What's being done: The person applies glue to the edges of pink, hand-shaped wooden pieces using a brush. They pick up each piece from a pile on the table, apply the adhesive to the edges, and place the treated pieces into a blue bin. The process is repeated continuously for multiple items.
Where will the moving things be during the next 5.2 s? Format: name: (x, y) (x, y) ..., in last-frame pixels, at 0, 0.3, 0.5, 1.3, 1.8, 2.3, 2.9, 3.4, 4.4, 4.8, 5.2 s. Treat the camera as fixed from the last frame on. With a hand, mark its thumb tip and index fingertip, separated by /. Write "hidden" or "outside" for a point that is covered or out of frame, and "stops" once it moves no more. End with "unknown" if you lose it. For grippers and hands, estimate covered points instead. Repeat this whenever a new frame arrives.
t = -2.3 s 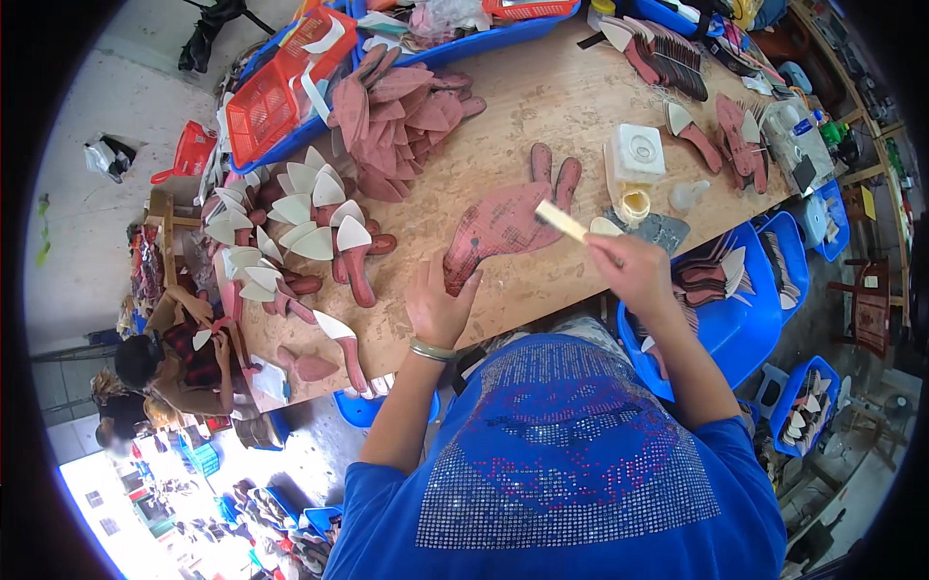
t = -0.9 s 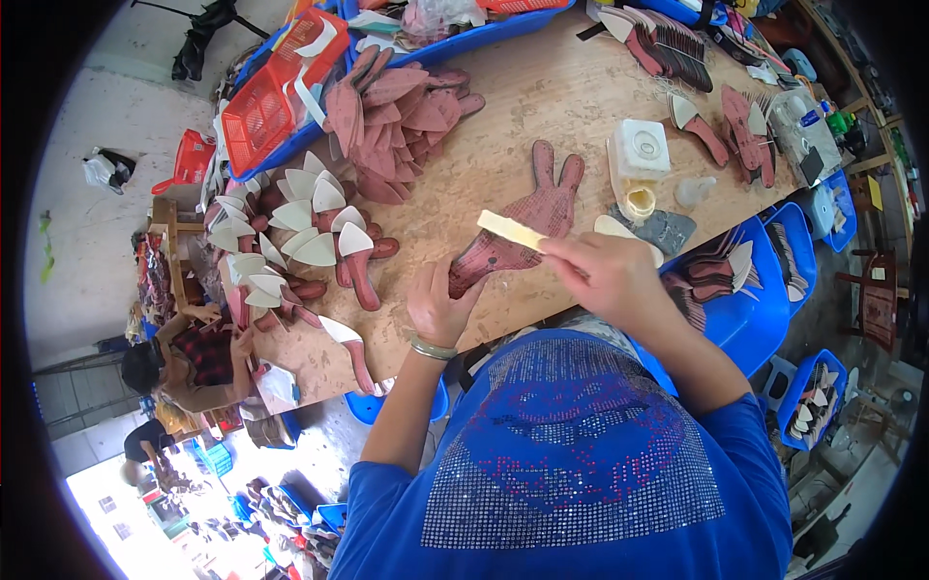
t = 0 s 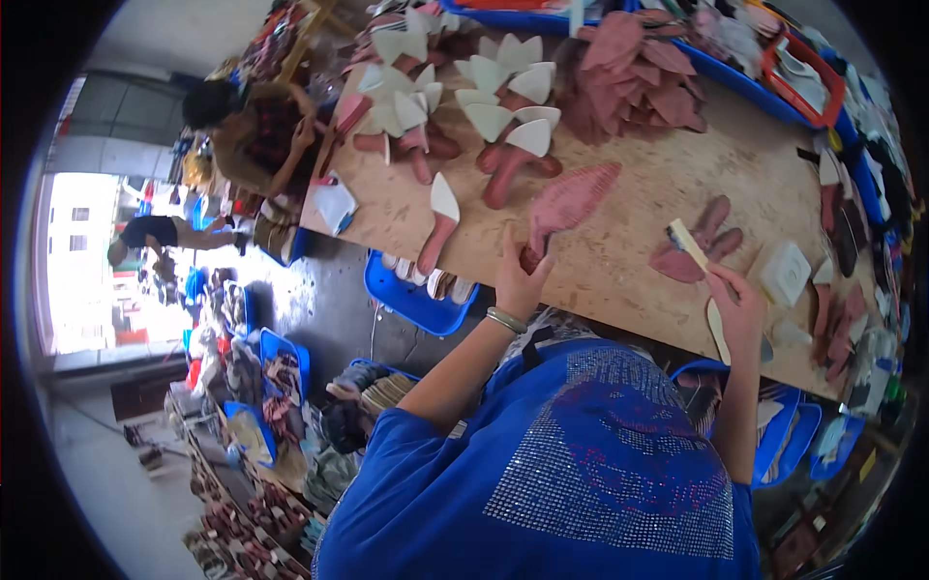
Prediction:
cream-handled glue brush: (697, 254) (675, 258) (685, 266) (756, 324) (748, 393) (758, 336) (754, 325) (783, 290) (754, 312) (749, 320) (762, 300)
pink insole with white toe: (559, 210) (435, 238) (423, 241) stops
pink insole with white toe: (707, 255) (707, 255) (707, 255) (707, 255) (694, 253) (691, 232) (706, 261) (721, 297) (703, 260) (708, 256) (711, 269)
left hand: (549, 258)/(520, 230) (452, 247)/(455, 248) (435, 241)/(447, 242) (504, 236)/(497, 226) (709, 249)/(717, 259) (697, 220)/(704, 219) (690, 282)/(686, 288) (707, 310)/(706, 321) (665, 290)/(658, 240) (669, 283)/(666, 236) (660, 286)/(668, 242)
right hand: (710, 278)/(712, 265) (694, 281)/(695, 271) (699, 291)/(700, 281) (754, 352)/(756, 346) (741, 415)/(744, 411) (754, 356)/(755, 354) (751, 345)/(748, 350) (778, 314)/(781, 310) (758, 322)/(755, 323) (749, 343)/(750, 336) (764, 322)/(767, 315)

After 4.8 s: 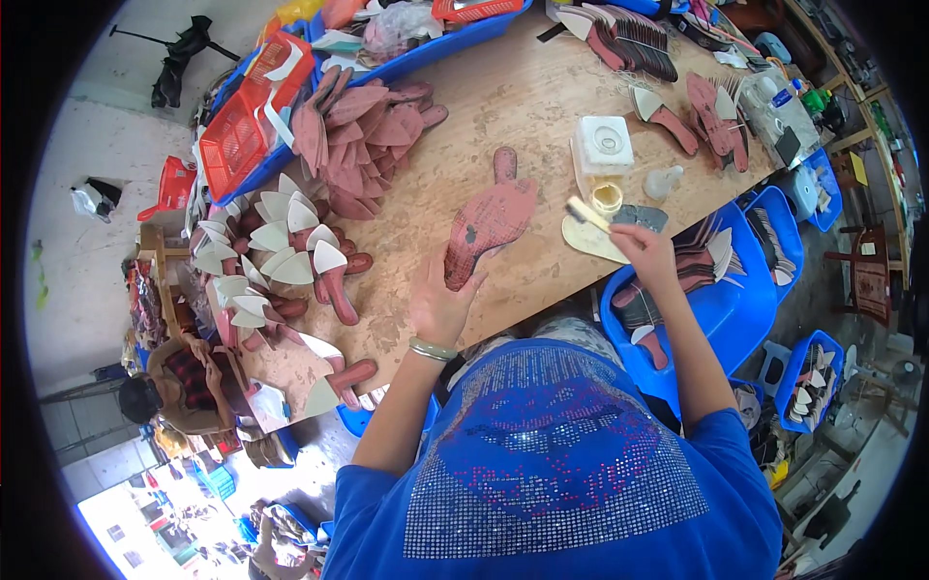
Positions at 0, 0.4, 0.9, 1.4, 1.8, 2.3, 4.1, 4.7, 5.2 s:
cream-handled glue brush: (598, 222) (583, 201) (515, 221) (520, 212) (502, 227) (473, 232) (622, 240) (622, 204) (628, 225)
pink insole with white toe: (480, 232) (489, 242) (462, 262) (441, 274) (400, 312) (330, 378) (336, 373) stops
pink insole with white toe: (505, 168) (505, 168) (505, 168) (505, 168) (505, 168) (505, 168) (505, 168) (504, 209) (503, 234)
left hand: (484, 276)/(448, 245) (477, 285)/(447, 252) (464, 291)/(436, 264) (447, 307)/(418, 284) (434, 331)/(401, 314) (369, 364)/(367, 366) (469, 238)/(469, 213) (493, 201)/(508, 190) (507, 240)/(513, 246)
right hand: (616, 239)/(614, 232) (601, 217)/(601, 207) (542, 242)/(540, 233) (538, 228)/(537, 218) (515, 228)/(516, 220) (494, 234)/(494, 221) (641, 258)/(642, 251) (632, 216)/(635, 215) (640, 238)/(642, 235)

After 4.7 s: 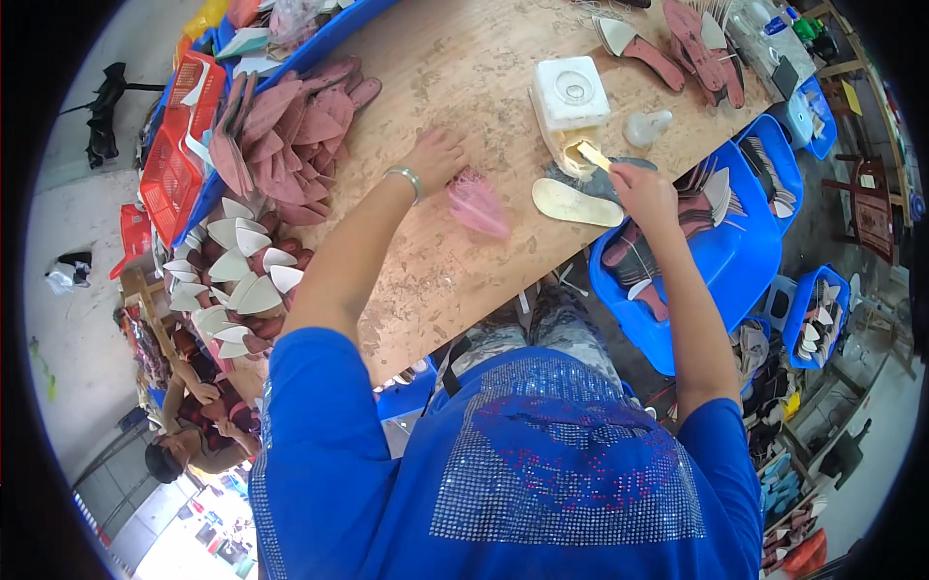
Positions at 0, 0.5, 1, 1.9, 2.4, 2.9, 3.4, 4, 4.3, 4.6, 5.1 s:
cream-handled glue brush: (601, 161) (611, 185) (515, 229) (471, 206) (597, 153) (596, 185) (548, 192) (536, 206) (476, 242) (489, 238) (581, 212)
pink insole with white toe: (462, 186) (461, 226) (466, 260) (461, 283) (458, 255) (448, 245) (446, 254) (437, 271) (441, 273) (443, 275) (432, 275)
left hand: (450, 175)/(465, 159) (467, 229)/(478, 229) (475, 265)/(499, 261) (464, 277)/(488, 278) (452, 287)/(415, 250) (458, 271)/(412, 243) (452, 282)/(411, 254) (443, 295)/(408, 272) (444, 294)/(411, 272) (447, 298)/(410, 276) (440, 303)/(396, 284)
right hand: (615, 174)/(618, 171) (627, 200)/(629, 196) (556, 239)/(551, 226) (520, 207)/(516, 194) (613, 163)/(613, 158) (618, 201)/(619, 194) (567, 205)/(566, 193) (541, 220)/(541, 213) (509, 261)/(508, 249) (523, 257)/(522, 246) (610, 220)/(607, 210)

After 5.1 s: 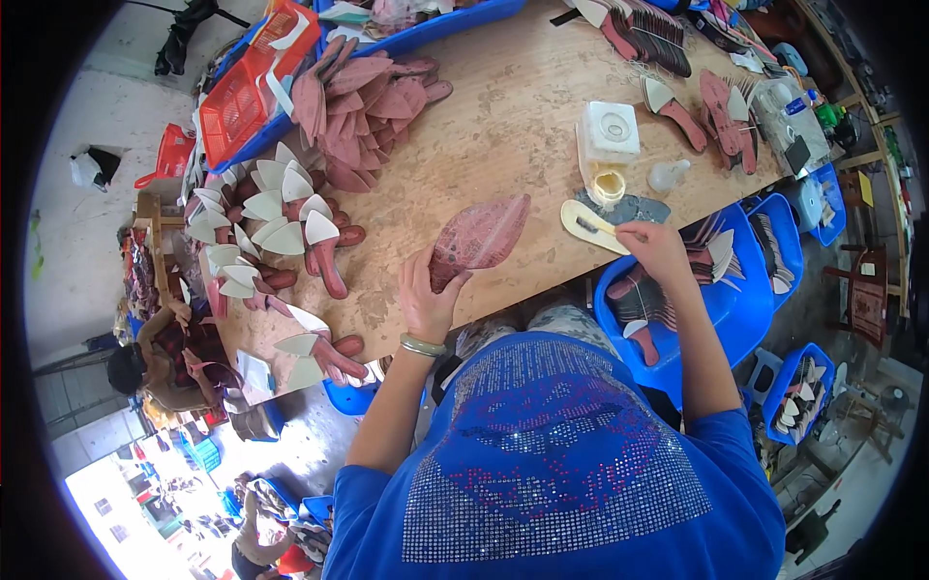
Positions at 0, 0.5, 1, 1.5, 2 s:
cream-handled glue brush: (601, 226) (575, 214) (571, 235) (589, 211) (642, 201)
pink insole with white toe: (469, 242) (481, 246) (485, 241) (503, 250) (484, 235)
left hand: (465, 275)/(433, 245) (478, 282)/(445, 251) (486, 275)/(452, 246) (492, 283)/(468, 249) (477, 269)/(445, 241)
right hand: (624, 236)/(623, 230) (599, 235)/(597, 221) (599, 252)/(594, 240) (607, 224)/(605, 211) (664, 212)/(664, 210)

